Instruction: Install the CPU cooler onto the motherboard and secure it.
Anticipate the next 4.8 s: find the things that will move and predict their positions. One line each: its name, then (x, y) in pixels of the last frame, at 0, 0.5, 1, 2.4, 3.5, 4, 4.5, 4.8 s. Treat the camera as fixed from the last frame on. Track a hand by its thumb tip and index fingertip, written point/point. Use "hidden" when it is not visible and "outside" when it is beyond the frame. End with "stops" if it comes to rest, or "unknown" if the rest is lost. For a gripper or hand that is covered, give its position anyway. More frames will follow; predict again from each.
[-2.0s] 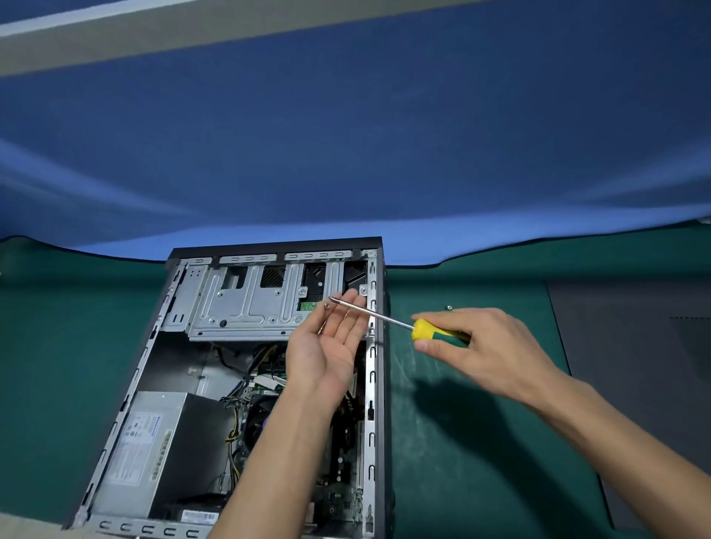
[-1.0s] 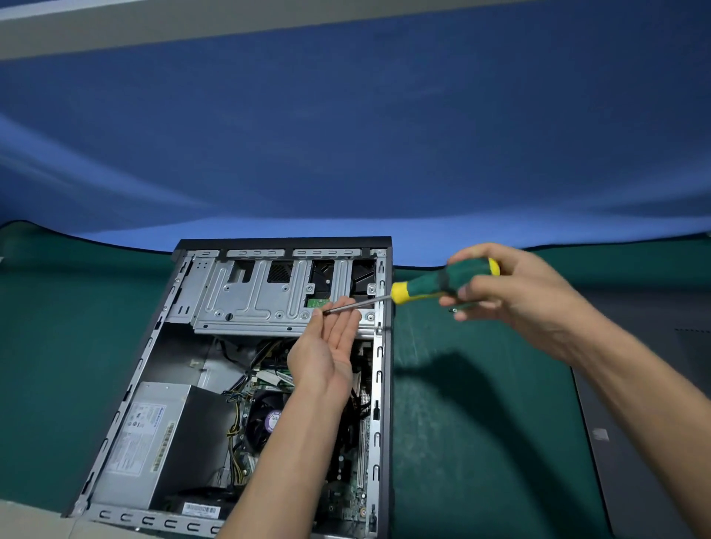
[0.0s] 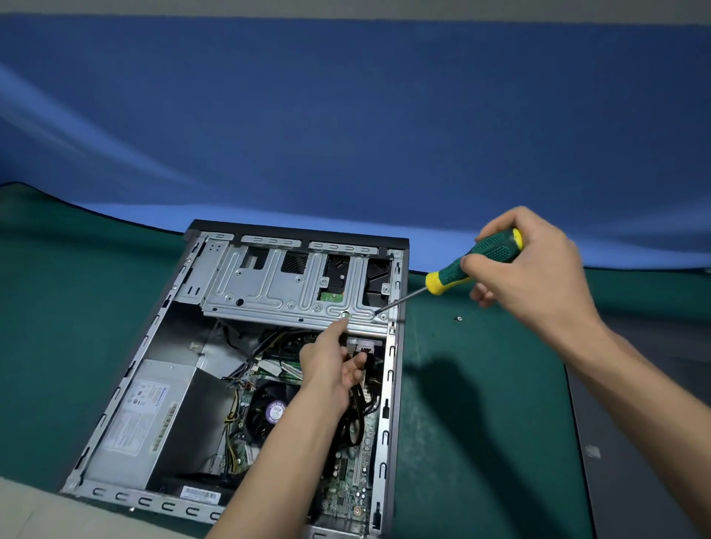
green and yellow screwdriver: (435, 283) (411, 279) (390, 276) (377, 273) (382, 279) (388, 279) stops
left hand: (349, 323)/(348, 337) (369, 321)/(370, 328) (373, 329)/(373, 330) (373, 329)/(371, 336) stops
right hand: (468, 261)/(479, 244) (435, 257)/(444, 239) (379, 228)/(418, 232) (369, 225)/(391, 219) (374, 230)/(388, 219) (387, 220)/(413, 226) (392, 222)/(421, 235) (389, 222)/(421, 232)

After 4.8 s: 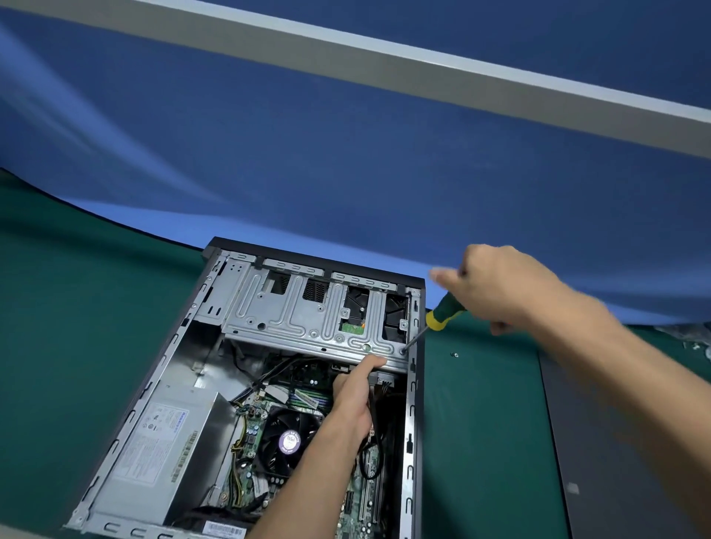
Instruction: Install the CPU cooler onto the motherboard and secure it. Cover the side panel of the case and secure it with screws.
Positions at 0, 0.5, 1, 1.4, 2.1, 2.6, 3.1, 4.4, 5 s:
green and yellow screwdriver: (435, 321) (431, 317) (430, 315) (429, 317) (430, 319) (436, 333) (506, 387) (700, 502) (707, 464)
dark gray vented side panel: (622, 472) (622, 472) (622, 472) (622, 472) (622, 472) (622, 472) (622, 472) outside outside
left hand: (390, 362)/(379, 369) (391, 361)/(378, 369) (390, 360)/(375, 369) (390, 361)/(376, 369) (389, 359)/(378, 365) (388, 356)/(377, 367) (368, 361)/(333, 372) (641, 482)/(646, 481) (596, 422)/(614, 451)
right hand: (438, 272)/(467, 284) (434, 270)/(458, 274) (427, 284)/(447, 276) (425, 270)/(451, 273) (432, 270)/(453, 272) (470, 310)/(467, 314) (499, 402)/(522, 418) (674, 495)/(709, 538) (674, 449)/(681, 493)

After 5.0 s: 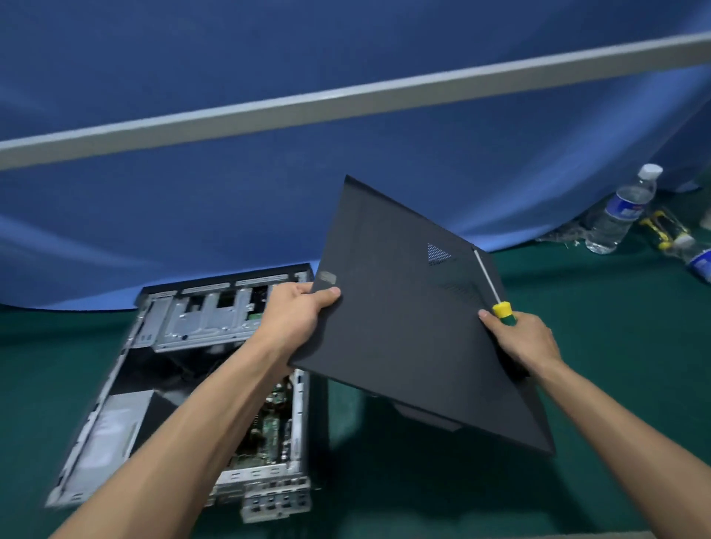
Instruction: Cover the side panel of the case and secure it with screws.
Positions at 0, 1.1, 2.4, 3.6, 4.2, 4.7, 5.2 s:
green and yellow screwdriver: (502, 310) (273, 359) (270, 348) (275, 331) (278, 340) (301, 321) (393, 317)
dark gray vented side panel: (417, 317) (112, 427) (153, 401) (200, 374) (212, 372) (212, 378) (203, 373)
left hand: (341, 292)/(349, 304) (69, 411)/(46, 450) (84, 385)/(80, 391) (148, 365)/(145, 336) (152, 367)/(145, 345) (177, 351)/(175, 341) (306, 300)/(302, 310)
right hand: (480, 309)/(495, 339) (255, 377)/(277, 393) (265, 344)/(280, 350) (260, 329)/(286, 326) (275, 348)/(287, 335) (287, 318)/(299, 336) (381, 323)/(379, 324)

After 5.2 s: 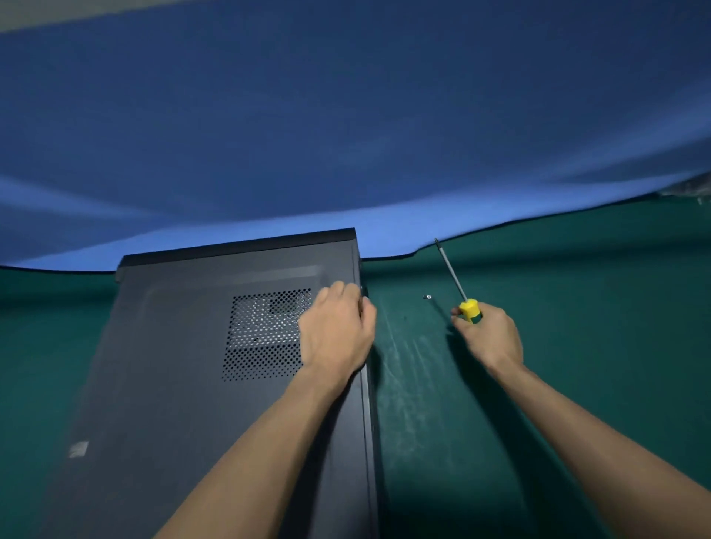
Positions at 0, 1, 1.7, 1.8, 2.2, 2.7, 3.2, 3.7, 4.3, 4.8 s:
green and yellow screwdriver: (470, 309) (456, 304) outside outside outside outside outside outside outside outside
small silver screw: (428, 297) (426, 317) outside outside outside outside outside outside outside outside
left hand: (361, 294)/(355, 309) (353, 298)/(354, 301) (203, 508)/outside outside outside outside outside outside outside outside
right hand: (453, 316)/(450, 317) (429, 313)/(429, 323) outside outside outside outside outside outside outside outside

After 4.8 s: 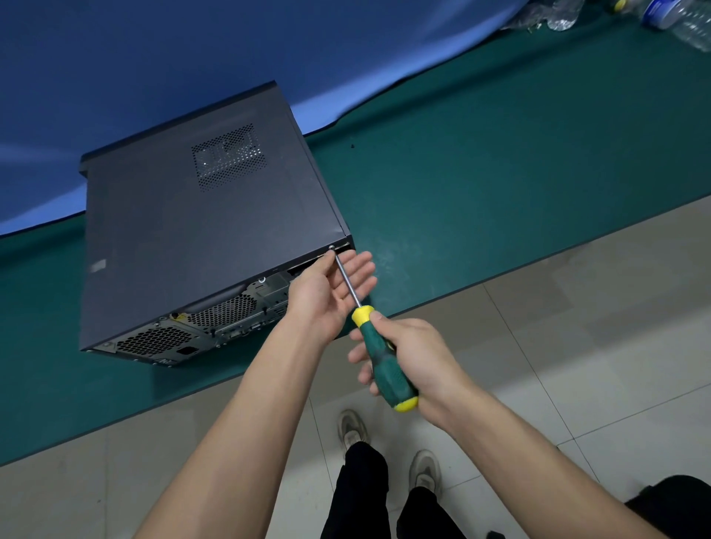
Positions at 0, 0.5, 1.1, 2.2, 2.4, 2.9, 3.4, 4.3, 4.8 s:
green and yellow screwdriver: (363, 316) (356, 319) (359, 317) (354, 317) (360, 322) (355, 313) (357, 321) (366, 319) (396, 202)
left hand: (336, 253)/(360, 256) (347, 264)/(359, 275) (354, 271)/(358, 284) (348, 265)/(354, 283) (347, 268)/(351, 287) (348, 263)/(349, 280) (345, 269)/(363, 294) (352, 266)/(365, 288) (314, 202)/(332, 215)
right hand: (367, 313)/(351, 340) (350, 317)/(341, 344) (358, 302)/(329, 346) (358, 313)/(331, 330) (338, 345)/(346, 355) (357, 318)/(337, 342) (351, 323)/(332, 347) (354, 320)/(350, 344) (386, 215)/(395, 229)

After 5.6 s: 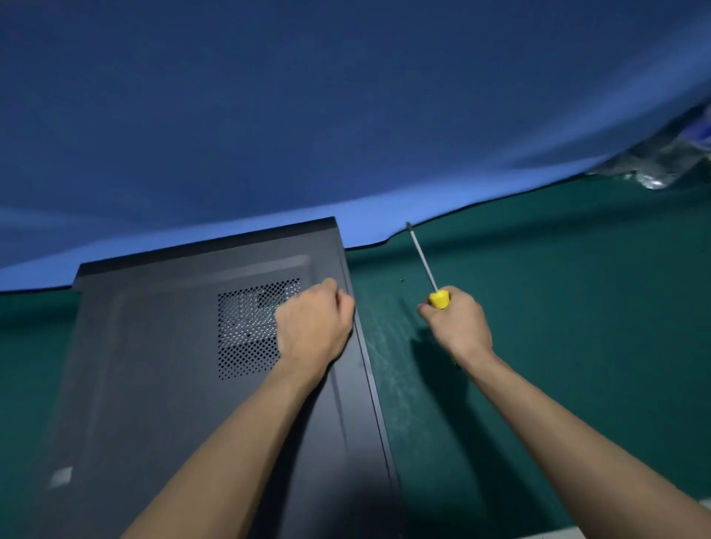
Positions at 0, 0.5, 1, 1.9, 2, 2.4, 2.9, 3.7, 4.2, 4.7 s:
green and yellow screwdriver: (440, 299) (411, 271) (421, 268) (147, 522) outside outside outside outside outside outside
small black screw: (401, 280) (398, 279) (394, 277) (98, 495) outside outside outside outside outside outside
left hand: (335, 291)/(328, 312) (334, 295)/(329, 312) (326, 285)/(322, 298) (94, 492)/outside outside outside outside outside outside outside
right hand: (422, 305)/(428, 309) (403, 274)/(409, 280) (396, 269)/(395, 277) (88, 506)/(93, 514) outside outside outside outside outside outside

